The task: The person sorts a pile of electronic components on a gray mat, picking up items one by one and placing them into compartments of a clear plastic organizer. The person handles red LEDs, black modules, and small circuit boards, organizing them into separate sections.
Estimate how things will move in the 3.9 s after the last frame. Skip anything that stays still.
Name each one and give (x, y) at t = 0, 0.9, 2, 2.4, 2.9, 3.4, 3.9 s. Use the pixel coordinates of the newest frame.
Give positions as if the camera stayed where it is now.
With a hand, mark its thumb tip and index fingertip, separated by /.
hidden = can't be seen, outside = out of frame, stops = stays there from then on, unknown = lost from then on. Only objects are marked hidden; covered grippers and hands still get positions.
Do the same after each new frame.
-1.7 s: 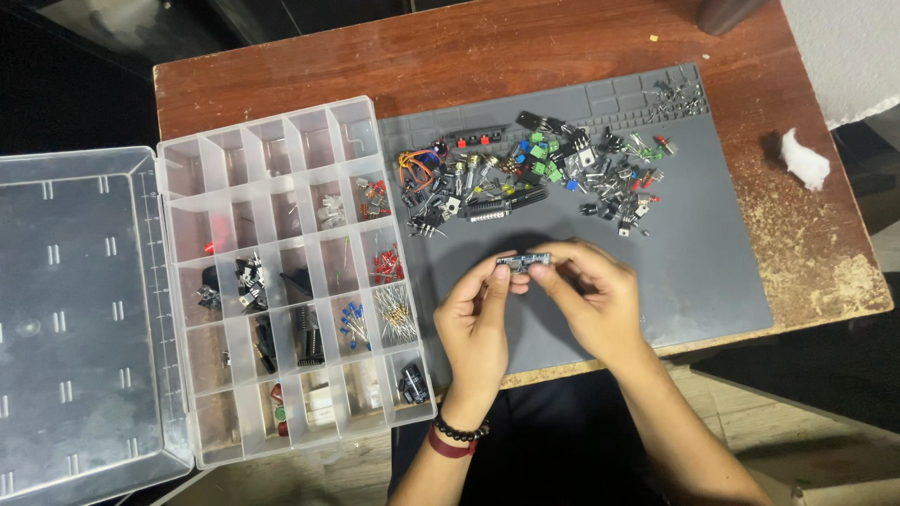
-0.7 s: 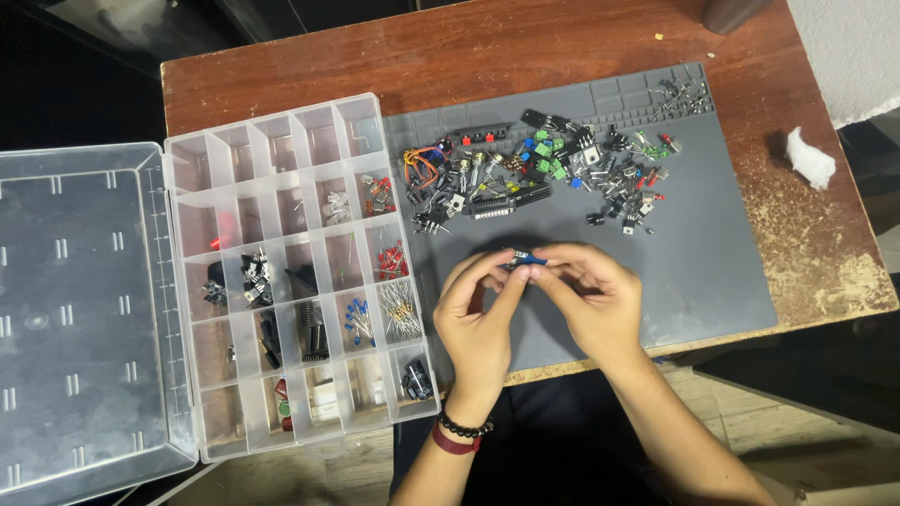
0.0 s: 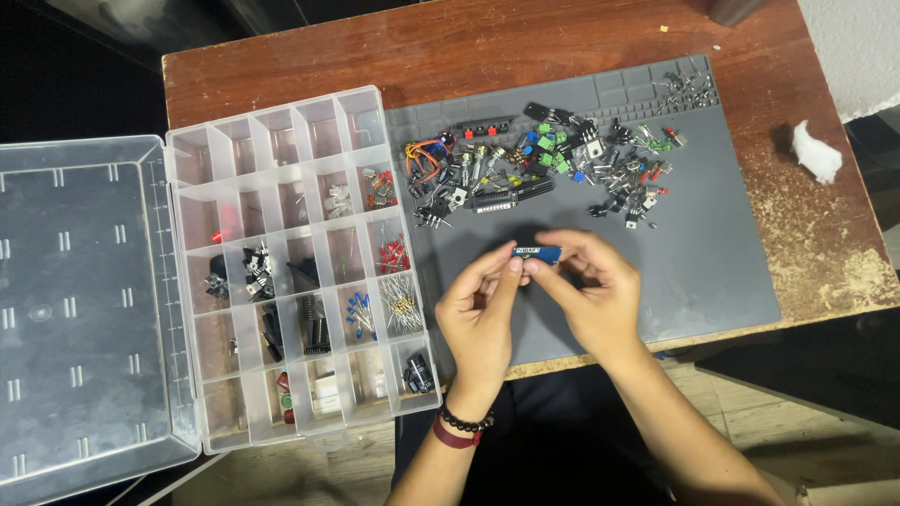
small blue circuit board: (536, 253) (529, 251) (535, 248) (515, 249) (547, 257) (544, 251) (534, 247)
left hand: (519, 271)/(513, 253) (527, 273)/(514, 244) (514, 267)/(512, 240) (515, 269)/(496, 246) (522, 272)/(509, 244) (533, 269)/(526, 256) (530, 277)/(514, 245)
right hand: (533, 271)/(547, 244) (545, 262)/(554, 234) (543, 269)/(552, 280) (530, 284)/(527, 276) (555, 265)/(554, 270) (549, 272)/(571, 230) (547, 268)/(548, 273)

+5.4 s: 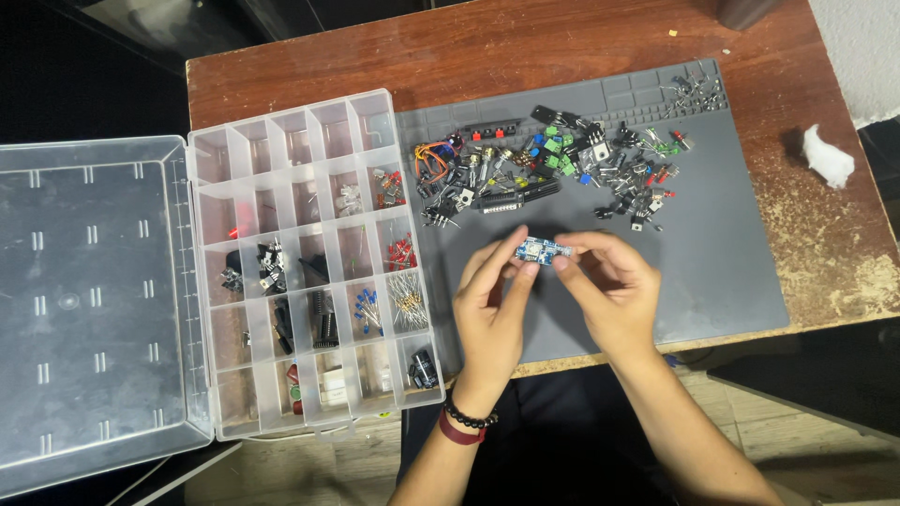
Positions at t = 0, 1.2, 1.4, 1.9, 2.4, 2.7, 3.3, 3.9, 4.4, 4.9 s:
small blue circuit board: (541, 252) (553, 238) (548, 236) (555, 239) (553, 235) (487, 243) (358, 260) (233, 276) stops
small black capacitor: (603, 214) (603, 214) (603, 214) (603, 214) (603, 214) (603, 214) (603, 214) hidden hidden (552, 247)
left hand: (533, 272)/(521, 236) (539, 272)/(536, 252) (538, 275)/(539, 257) (536, 283)/(542, 267) (533, 285)/(540, 266) (543, 292)/(531, 304) (540, 273)/(542, 263) (548, 284)/(553, 269) (554, 286)/(560, 269) (531, 273)/(533, 244)
right hand: (554, 269)/(562, 248) (571, 254)/(573, 245) (565, 255)/(567, 244) (575, 255)/(570, 255) (573, 252)/(574, 253) (477, 239)/(478, 224) (221, 282)/(220, 277) (534, 226)/(530, 214) (595, 222)/(590, 215) (544, 258)/(551, 256)

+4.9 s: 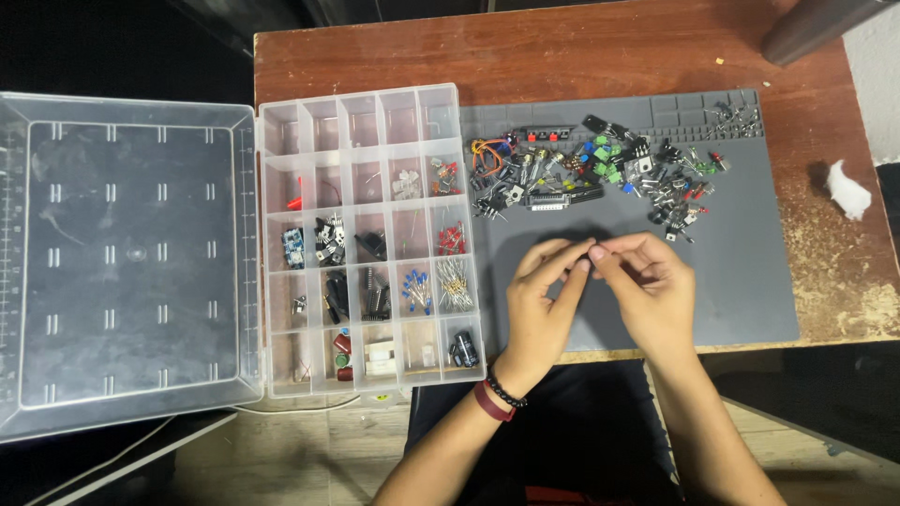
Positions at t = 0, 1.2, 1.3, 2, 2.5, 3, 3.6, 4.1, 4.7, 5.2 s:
small black capacitor: (593, 249) (584, 267) (590, 259) (595, 255) (613, 250) (601, 262) (528, 303) (465, 338) hidden hidden
small black capacitor: hidden hidden hidden hidden hidden hidden hidden hidden (665, 220) (625, 241)
left hand: (583, 269)/(591, 243) (577, 266)/(579, 283) (576, 261)/(584, 264) (585, 263)/(600, 267) (596, 273)/(591, 237) (600, 273)/(601, 264) (580, 275)/(594, 272) (589, 321)/(599, 275) (595, 273)/(608, 276) (588, 265)/(595, 249)
right hand: (592, 258)/(598, 256) (585, 284)/(588, 267) (598, 273)/(595, 265) (604, 276)/(605, 253) (620, 264)/(620, 247) (601, 285)/(608, 254) (493, 349)/(489, 316) (488, 369)/(468, 346) (663, 235)/(674, 214) (623, 251)/(632, 241)

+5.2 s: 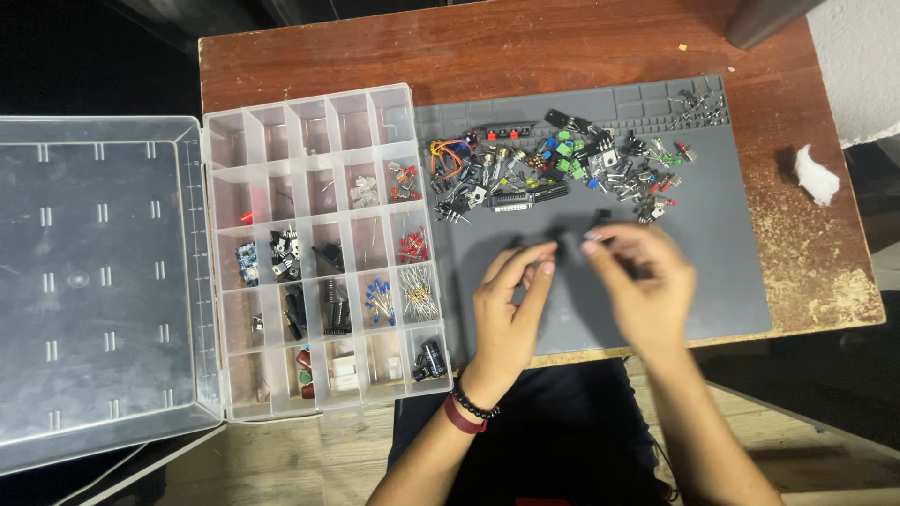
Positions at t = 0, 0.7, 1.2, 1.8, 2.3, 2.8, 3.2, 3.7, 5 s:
small black capacitor: (588, 240) (549, 259) (556, 260) (556, 257) (541, 258) (550, 263) (557, 258) (549, 267) (542, 267)
left hand: (548, 269)/(554, 253) (543, 268)/(545, 260) (554, 277)/(552, 258) (548, 273)/(554, 255) (531, 269)/(548, 262) (533, 267)/(550, 289) (555, 275)/(554, 250) (537, 268)/(551, 276) (541, 268)/(544, 276)
right hand: (587, 251)/(594, 240) (558, 271)/(554, 258) (564, 266)/(571, 260) (564, 271)/(564, 257) (590, 257)/(558, 269) (561, 273)/(555, 260) (574, 263)/(561, 260) (554, 280)/(552, 264) (543, 289)/(544, 259)

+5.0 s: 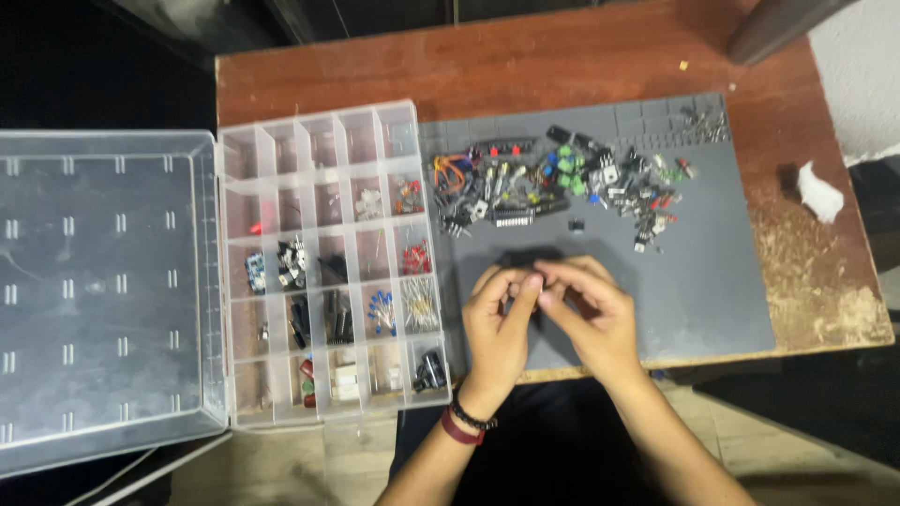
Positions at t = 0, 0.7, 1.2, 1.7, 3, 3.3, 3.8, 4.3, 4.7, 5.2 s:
small black capacitor: (540, 280) (556, 271) (542, 275) (553, 272) hidden (404, 387) hidden hidden hidden hidden
small black capacitor: (577, 225) (577, 225) (577, 225) (577, 225) (577, 225) (577, 225) (577, 225) (575, 236) (552, 272) (565, 271)
left hand: (538, 281)/(541, 289) (557, 294)/(556, 273) (536, 287)/(547, 278) (550, 290)/(555, 264) (524, 282)/(536, 271) (524, 283)/(534, 275) (526, 281)/(534, 271) (531, 280)/(539, 268) (547, 290)/(553, 271) (551, 291)/(561, 278)
right hand: (541, 302)/(542, 272) (564, 283)/(561, 281) (553, 292)/(540, 272) (562, 283)/(564, 280) (448, 383)/(449, 367) (416, 405)/(403, 384) (582, 253)/(590, 241) (571, 250)/(575, 240) (558, 282)/(556, 264) (568, 288)/(578, 292)

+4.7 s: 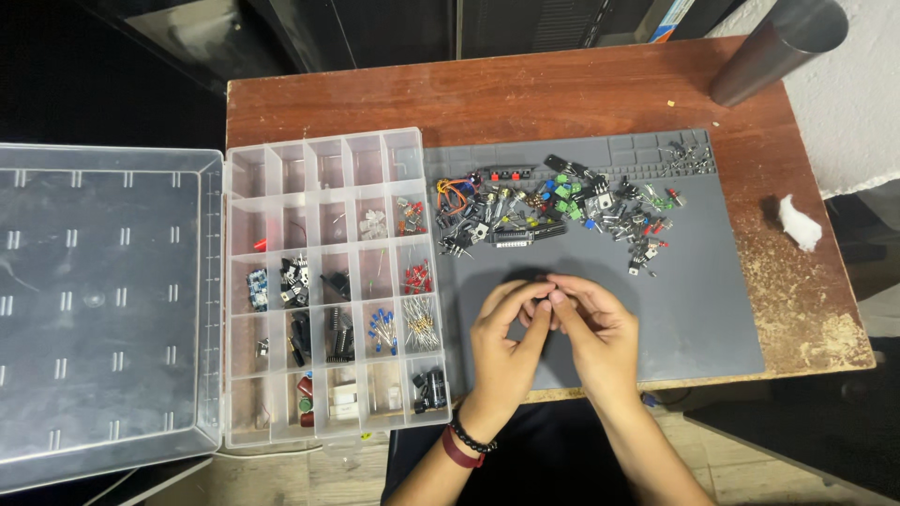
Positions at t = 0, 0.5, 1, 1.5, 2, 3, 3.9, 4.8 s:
left hand: (546, 309)/(552, 290) (550, 310)/(560, 298) (548, 312)/(555, 297) (552, 307)/(546, 294) (564, 318)/(557, 300) (557, 317)/(561, 300) (552, 312)/(561, 295) (536, 305)/(545, 301)
right hand: (555, 302)/(554, 284) (566, 307)/(575, 311) (564, 310)/(571, 308) (566, 306)/(561, 294) (570, 309)/(576, 310) (564, 313)/(572, 302) (565, 313)/(569, 301) (415, 412)/(420, 417)

